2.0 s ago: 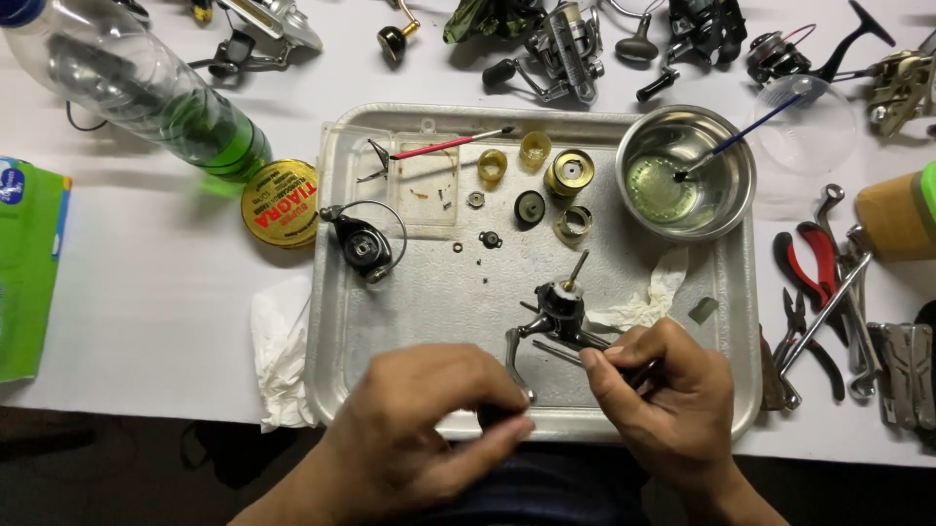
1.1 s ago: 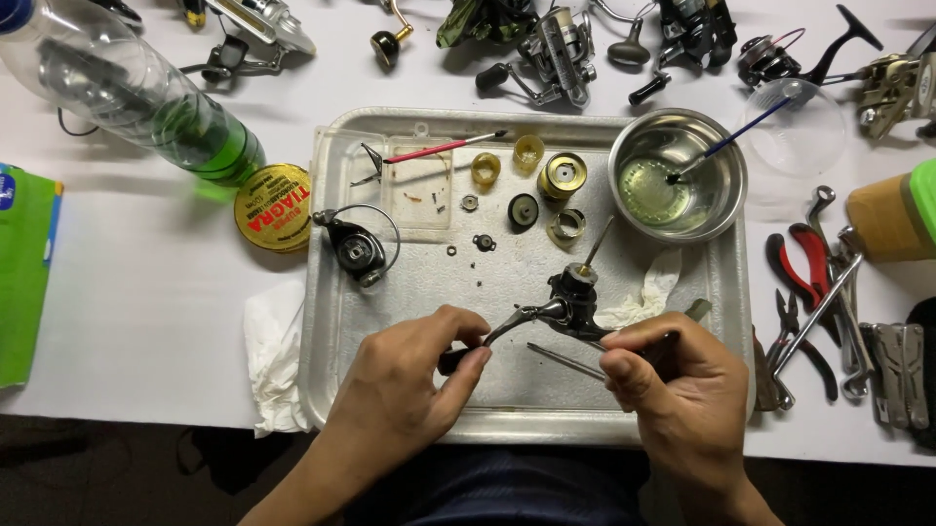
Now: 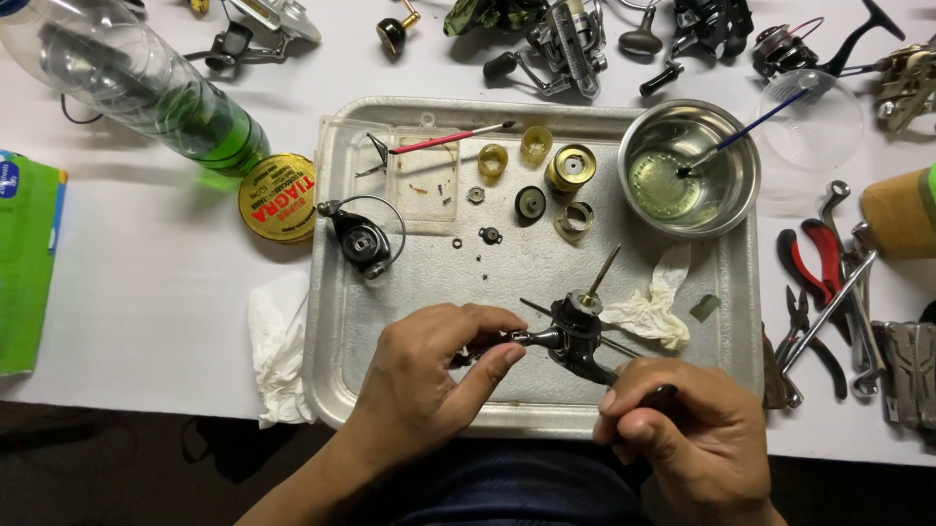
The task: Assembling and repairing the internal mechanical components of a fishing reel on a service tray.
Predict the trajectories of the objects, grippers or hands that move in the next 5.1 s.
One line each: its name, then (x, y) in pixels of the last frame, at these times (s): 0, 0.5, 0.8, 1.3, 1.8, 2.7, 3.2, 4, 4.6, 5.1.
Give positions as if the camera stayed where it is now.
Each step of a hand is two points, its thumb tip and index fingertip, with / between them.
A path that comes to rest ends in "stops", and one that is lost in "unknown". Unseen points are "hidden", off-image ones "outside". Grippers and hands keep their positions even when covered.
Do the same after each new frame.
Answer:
black fishing reel body with crank handle: (575, 332) (571, 332) (557, 310) (559, 320) (596, 387) (606, 367) (591, 354) (593, 358) (587, 367) (587, 366)
left hand: (520, 350)/(521, 329) (514, 351)/(519, 332) (508, 347)/(510, 328) (516, 343)/(518, 339) (526, 405)/(526, 403) (524, 354)/(533, 352) (530, 362)/(530, 348) (536, 364)/(527, 361) (524, 362)/(549, 349) (502, 323)/(499, 290)
right hand: (630, 418)/(612, 414) (631, 417)/(617, 413) (598, 397)/(609, 379) (677, 379)/(704, 335) (565, 412)/(560, 375) (565, 381)/(574, 365) (561, 362)/(565, 354) (561, 362)/(565, 356) (570, 383)/(559, 370) (552, 378)/(556, 371)

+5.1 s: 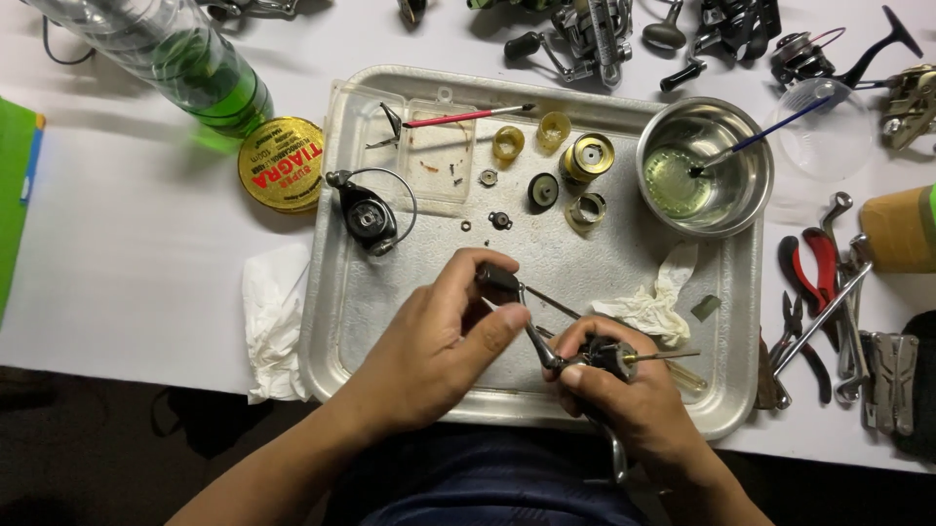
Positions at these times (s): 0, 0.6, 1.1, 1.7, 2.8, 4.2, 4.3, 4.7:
black fishing reel body with crank handle: (601, 359) (591, 353) (586, 345) (619, 334) (603, 361) (618, 367) (621, 367) (621, 356)
left hand: (525, 311)/(516, 277) (533, 319)/(531, 288) (545, 331)/(540, 296) (533, 348)/(536, 334) (532, 327)/(550, 326) (538, 346)/(564, 345) (551, 358)/(564, 348) (535, 349)/(545, 337)
right hand: (562, 369)/(564, 363) (560, 374)/(582, 333) (564, 361)/(586, 328) (601, 339)/(601, 328) (585, 362)/(579, 359) (597, 370)/(589, 368) (595, 371)/(589, 369) (591, 361)/(590, 356)

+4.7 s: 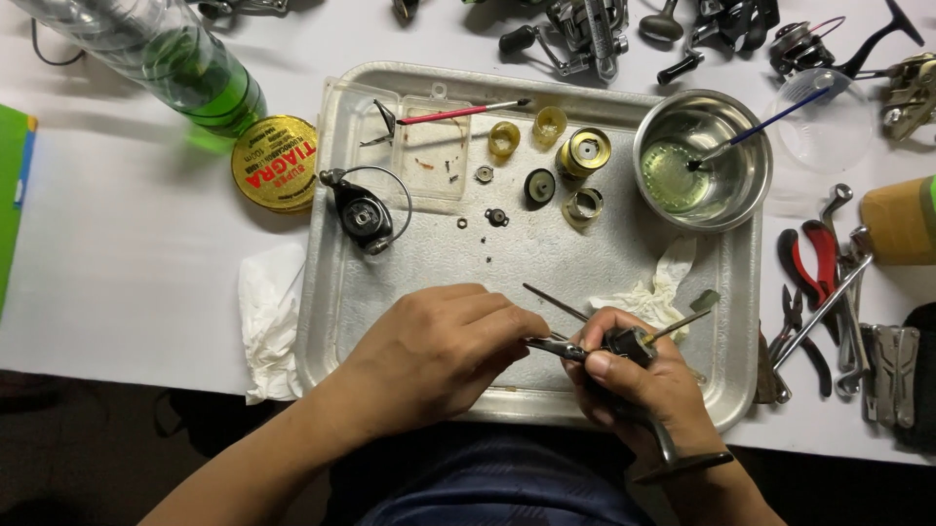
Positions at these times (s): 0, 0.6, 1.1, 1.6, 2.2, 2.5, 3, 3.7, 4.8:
black fishing reel body with crank handle: (619, 354) (615, 352) (607, 342) (602, 346) (617, 352) (621, 379) (610, 399) (605, 414) (610, 380)
left hand: (532, 347)/(542, 335) (539, 391)/(553, 377) (533, 347)/(540, 358) (518, 351)/(553, 354) (544, 353)/(510, 345) (521, 354)/(501, 320) (530, 356)/(540, 344) (554, 386)/(568, 384) (583, 374)/(585, 353)
right hand: (589, 358)/(588, 354) (577, 352)/(588, 344) (568, 346)/(581, 343) (562, 345)/(573, 350) (576, 352)/(589, 343) (572, 367)/(596, 352) (580, 378)/(600, 366) (606, 417)/(608, 407) (615, 384)/(627, 368)

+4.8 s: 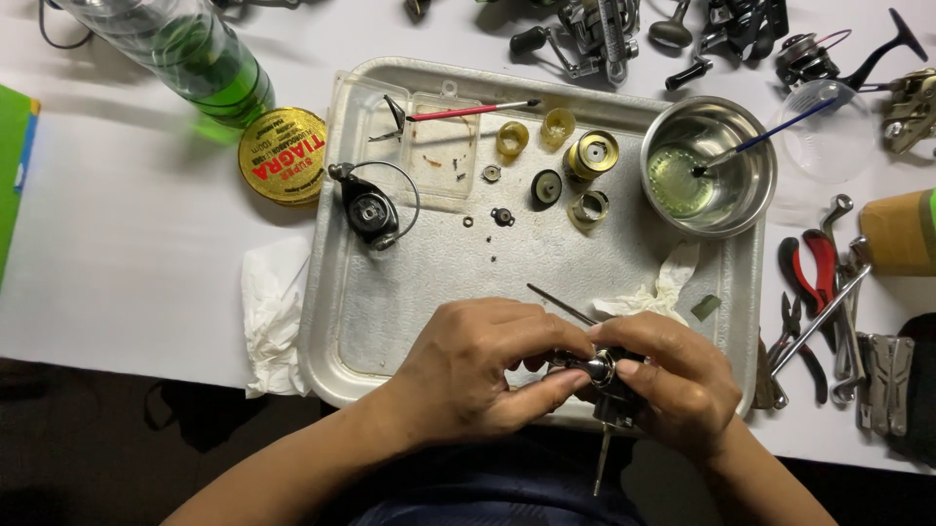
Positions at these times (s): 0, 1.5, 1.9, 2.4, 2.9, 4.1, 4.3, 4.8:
black fishing reel body with crank handle: (614, 383) (663, 359) (638, 345) (638, 328) (638, 322) (627, 332) (625, 344) (611, 349)
left hand: (588, 376)/(590, 355) (529, 349)/(525, 331) (566, 344)/(565, 323) (571, 401)/(558, 381) (568, 449)/(555, 414) (579, 379)/(557, 369) (524, 294)/(505, 286) (536, 282)/(517, 280)
right hand: (618, 386)/(631, 370) (611, 388)/(668, 322) (600, 378)/(620, 323) (614, 351)/(617, 314) (623, 340)/(613, 315) (604, 348)/(587, 331) (616, 366)/(590, 338) (603, 369)/(573, 345)

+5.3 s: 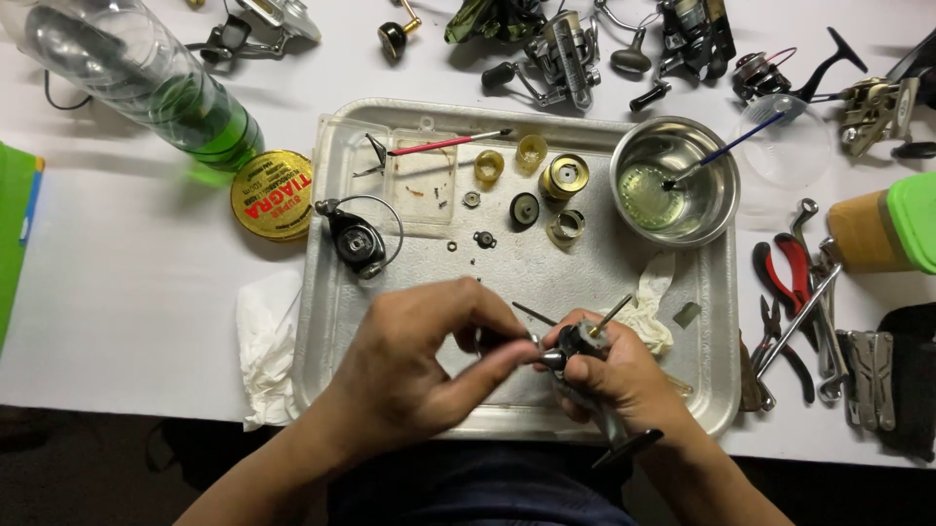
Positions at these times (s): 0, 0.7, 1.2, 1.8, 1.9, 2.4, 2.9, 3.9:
black fishing reel body with crank handle: (576, 348) (555, 332) (580, 312) (571, 313) (560, 313) (577, 319) (554, 322) (579, 308)
left hand: (536, 351)/(518, 340) (534, 352)/(508, 346) (507, 368)/(505, 331) (489, 368)/(475, 362) (525, 414)/(503, 400) (477, 356)/(460, 351) (545, 397)/(528, 387) (538, 405)/(516, 397)
right hand: (570, 364)/(553, 348) (627, 314)/(579, 297) (685, 367)/(648, 380) (669, 345)/(638, 372) (643, 343)/(618, 370) (676, 355)/(643, 379) (630, 356)/(608, 379) (671, 333)/(644, 362)

